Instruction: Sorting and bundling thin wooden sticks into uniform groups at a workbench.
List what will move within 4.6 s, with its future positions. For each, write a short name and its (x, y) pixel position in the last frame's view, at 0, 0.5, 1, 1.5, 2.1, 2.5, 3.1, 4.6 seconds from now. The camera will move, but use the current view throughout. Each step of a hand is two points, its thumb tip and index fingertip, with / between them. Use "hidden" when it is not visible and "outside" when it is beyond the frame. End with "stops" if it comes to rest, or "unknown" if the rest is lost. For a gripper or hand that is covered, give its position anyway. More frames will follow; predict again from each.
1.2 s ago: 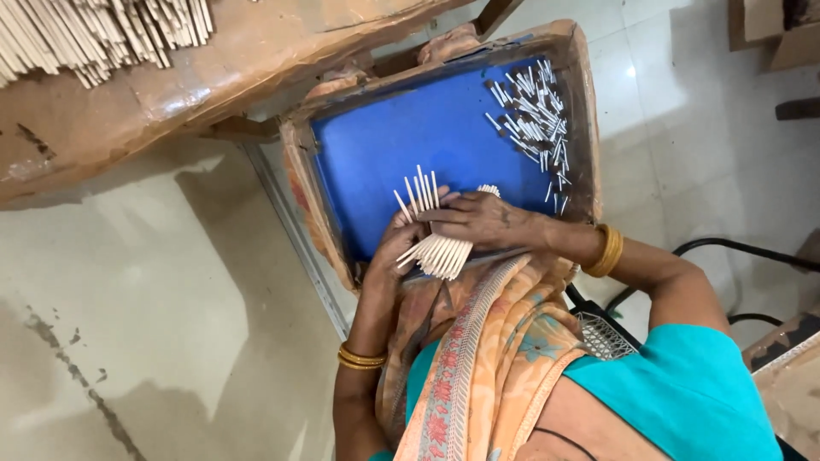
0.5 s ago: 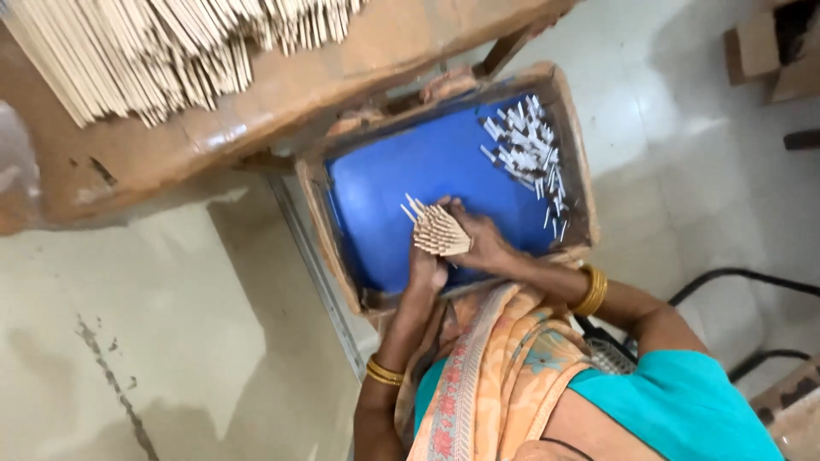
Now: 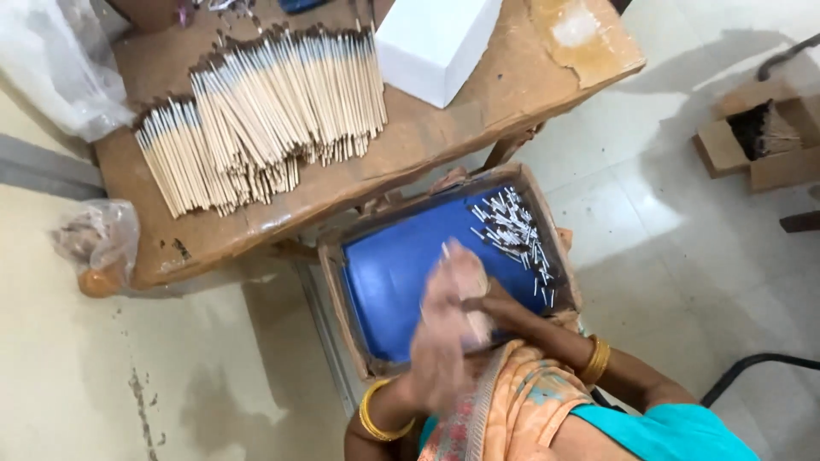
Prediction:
bundle of thin wooden sticks: (468, 292) (456, 303) (485, 220) (495, 79) (507, 95) (500, 91) (531, 113) (451, 51)
white rectangular cardboard box cover: (433, 42) (433, 42) (433, 42) (433, 42) (433, 42) (433, 42) (433, 42) (352, 27)
left hand: (450, 351)/(474, 314) outside (443, 356)/(441, 347) (526, 128)/(473, 53) (555, 103)/(532, 49) (531, 90)/(510, 29) (502, 138)/(471, 86) (342, 120)/(345, 102)
right hand: (465, 300)/(463, 275) (450, 324)/(449, 315) (471, 247)/(464, 217) (476, 112)/(484, 68) (497, 126)/(489, 88) (479, 148)/(473, 102) (501, 167)/(509, 155) (422, 42)/(436, 37)

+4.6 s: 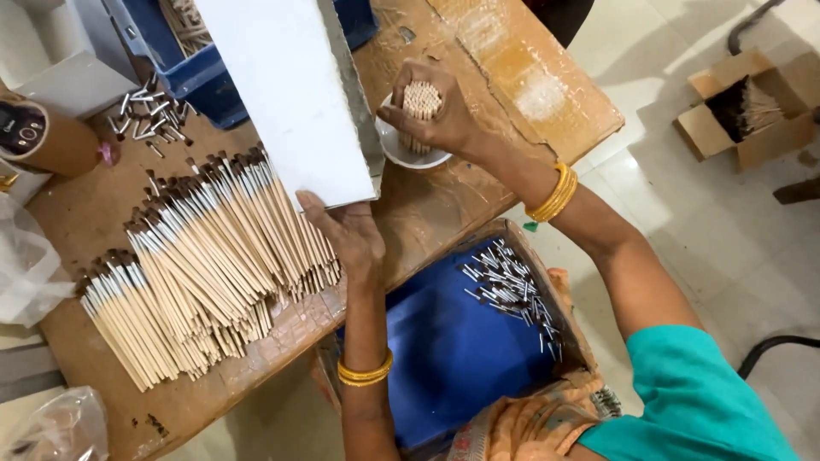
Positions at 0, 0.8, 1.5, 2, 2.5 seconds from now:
bundle of thin wooden sticks: (420, 111) (506, 58) (585, 46) (593, 48) (584, 31)
white rectangular cardboard box cover: (295, 92) (266, 81) (464, 111) (523, 128) (523, 128)
left hand: (302, 206)/(302, 171) (303, 214)/(292, 177) (478, 185)/(396, 145) (582, 239)/(584, 218) (509, 193)/(511, 142)
right hand: (383, 105)/(399, 97) outside/(547, 7) (566, 4)/(584, 13) (570, 13)/(588, 19) (562, 1)/(584, 5)

